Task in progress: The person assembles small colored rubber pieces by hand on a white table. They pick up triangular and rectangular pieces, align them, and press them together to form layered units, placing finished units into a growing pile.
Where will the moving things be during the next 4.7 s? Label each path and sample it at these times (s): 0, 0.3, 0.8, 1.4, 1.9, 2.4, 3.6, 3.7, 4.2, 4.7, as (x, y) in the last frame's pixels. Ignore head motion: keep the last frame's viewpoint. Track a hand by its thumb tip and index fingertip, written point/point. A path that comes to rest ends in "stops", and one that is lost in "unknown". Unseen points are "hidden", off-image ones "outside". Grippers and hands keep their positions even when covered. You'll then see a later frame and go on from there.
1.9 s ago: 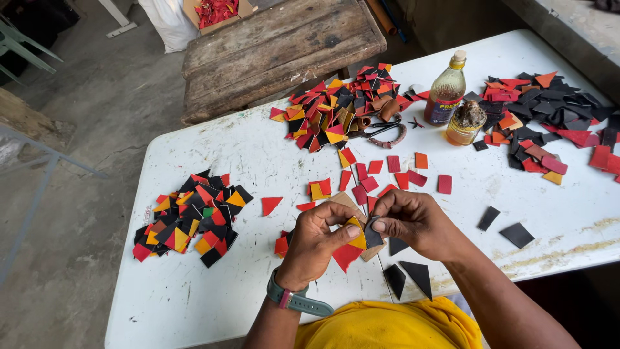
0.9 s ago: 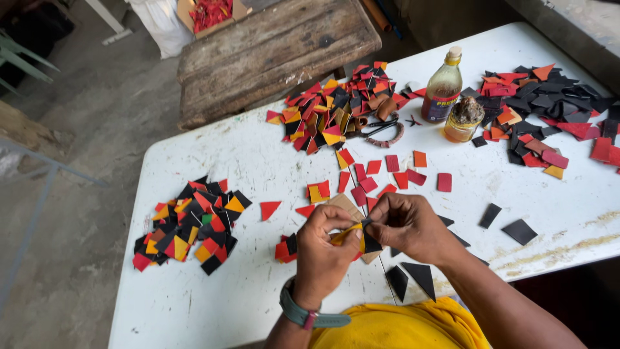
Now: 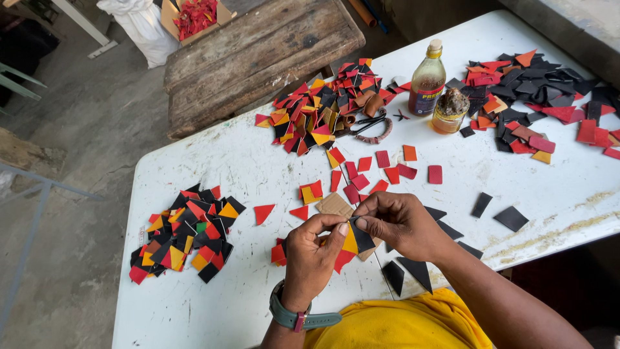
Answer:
red, yellow and black rubber unit: (351, 240) (340, 236) (335, 238) (333, 241) (323, 241) (323, 240) (326, 238) (329, 238) (332, 238) (170, 247)
brown cardboard strip: (341, 211) (341, 211) (341, 211) (341, 211) (341, 211) (341, 211) (329, 249) (331, 251) (329, 260) (325, 246)
left hand: (345, 226)/(346, 220) (344, 223)/(341, 219) (346, 246)/(341, 226) (344, 243)/(333, 235) (331, 245)/(324, 231) (325, 242)/(323, 234) (324, 233)/(320, 227) (324, 230)/(322, 224) (324, 225)/(326, 224) (178, 245)/(172, 244)
right hand: (360, 224)/(357, 221) (356, 224)/(360, 224) (365, 246)/(360, 215) (356, 243)/(352, 215) (342, 233)/(335, 227) (344, 236)/(341, 235) (348, 279)/(340, 260) (346, 280)/(340, 265) (349, 284)/(341, 270) (350, 281)/(345, 266)

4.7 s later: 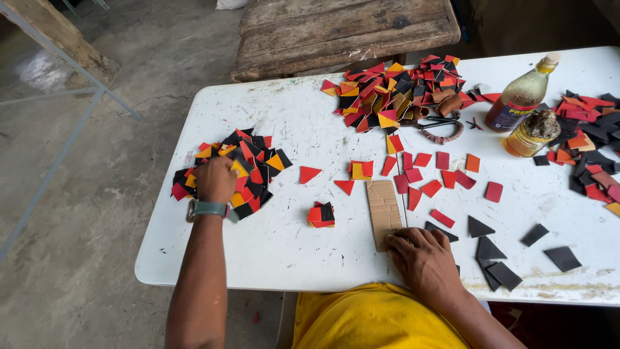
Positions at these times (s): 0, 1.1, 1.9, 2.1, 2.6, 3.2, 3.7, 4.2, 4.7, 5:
red and black rubber piece: (322, 213) (324, 214) (379, 210) stops
left hand: (237, 170)/(232, 167) (317, 223)/(315, 217) (380, 208)/(379, 201) (381, 211)/(379, 204) (378, 216)/(366, 202) (381, 214)/(369, 196) (379, 213)/(367, 199) stops
right hand: (392, 256)/(390, 241) (329, 236)/(324, 210) (387, 295)/(380, 273) (397, 297)/(390, 280) (416, 290)/(410, 274) (503, 247)/(497, 233) (542, 219)/(545, 205) (481, 182)/(483, 172) (454, 185)/(457, 175) (492, 192)/(489, 181)

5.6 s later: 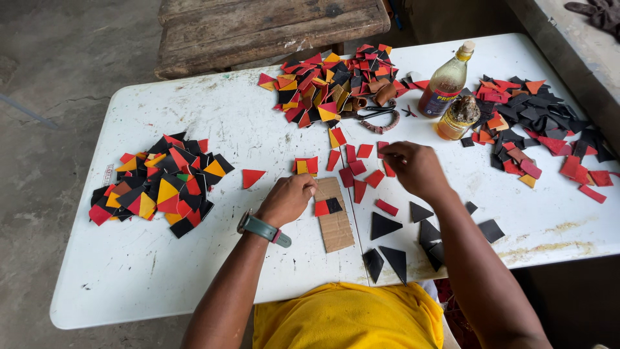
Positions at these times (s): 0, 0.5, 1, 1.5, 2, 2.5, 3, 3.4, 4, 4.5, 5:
red tapered rubber piece: (333, 160) (333, 160) (333, 160) (333, 160) (333, 160) (333, 151) (416, 162) (405, 193) (379, 204) (368, 217) (355, 207)
left hand: (315, 188)/(314, 188) (300, 216)/(298, 210) (315, 287)/(319, 264) (315, 285)/(319, 264) (318, 286)/(321, 266) (318, 237)/(313, 226) (341, 208)/(327, 186) (340, 207)/(322, 187) (340, 206)/(332, 200) (331, 207)/(332, 203) (336, 215)/(336, 205)
right hand: (385, 158)/(382, 151) (400, 173)/(397, 167) (419, 277)/(402, 239) (482, 253)/(476, 215) (394, 184)/(388, 171) (333, 162)/(340, 142) (418, 167)/(421, 151) (401, 204)/(405, 179) (381, 216)/(379, 189) (373, 219)/(368, 207) (359, 206)/(358, 198)

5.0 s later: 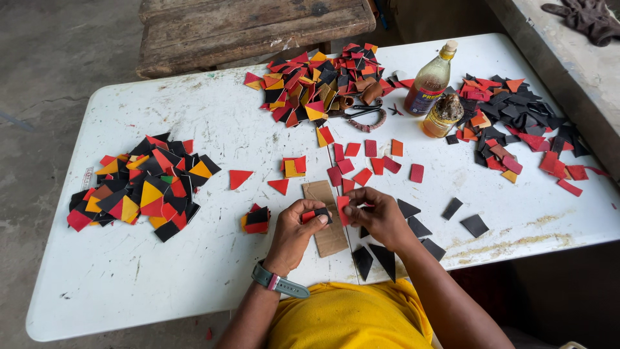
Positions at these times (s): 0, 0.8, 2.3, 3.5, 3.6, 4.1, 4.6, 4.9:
red tapered rubber piece: (344, 209) (315, 153) (315, 153) (340, 221) (341, 222) stops
left hand: (325, 218)/(325, 208) (299, 199)/(314, 203) (296, 200)/(318, 205) (326, 214)/(324, 207) (328, 217)/(325, 210) stops
right hand: (348, 209)/(347, 200) (335, 154)/(337, 140) (343, 143)/(339, 140) (344, 213)/(341, 209) (343, 216)/(341, 212) (344, 220)/(341, 214) stops

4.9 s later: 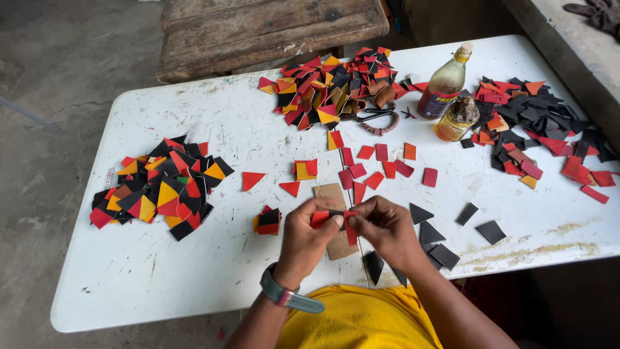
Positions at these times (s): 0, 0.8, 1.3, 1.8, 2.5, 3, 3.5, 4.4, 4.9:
red and black rubber piece: (327, 218) (327, 220) (327, 217) (331, 219) (336, 217) (340, 216) (339, 218) (337, 222) (188, 205)
red tapered rubber piece: (351, 227) (356, 227) (351, 224) (354, 224) (347, 218) (352, 217) (353, 216) (354, 215) (203, 198)
left hand: (339, 220)/(338, 208) (340, 230)/(336, 207) (342, 220)/(338, 211) (337, 223)/(337, 208) (329, 220)/(329, 214) (337, 223)/(338, 219) (336, 224)/(336, 220) (339, 229)/(334, 219) (255, 211)/(255, 196)
right hand: (352, 221)/(351, 217) (363, 229)/(355, 224) (351, 226)/(355, 225) (361, 218)/(354, 218) (362, 221)/(356, 214) (355, 219)/(349, 214) (346, 232)/(342, 210) (355, 224)/(362, 194) (338, 240)/(330, 223)

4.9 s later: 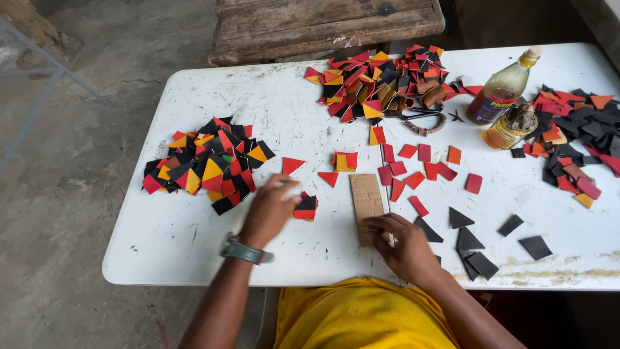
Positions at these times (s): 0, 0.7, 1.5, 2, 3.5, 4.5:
black rubber piece with red band: (306, 207) (310, 209) (362, 210) (366, 216) (360, 215) (360, 220)
left hand: (294, 199)/(296, 185) (308, 212)/(302, 205) (362, 204)/(362, 197) (361, 211)/(364, 205) (359, 217)/(357, 202) (361, 212)/(353, 204)
right hand: (374, 239)/(368, 221) (333, 228)/(318, 187) (367, 278)/(363, 249) (370, 278)/(362, 254) (489, 219)/(491, 204) (494, 210)/(494, 198)

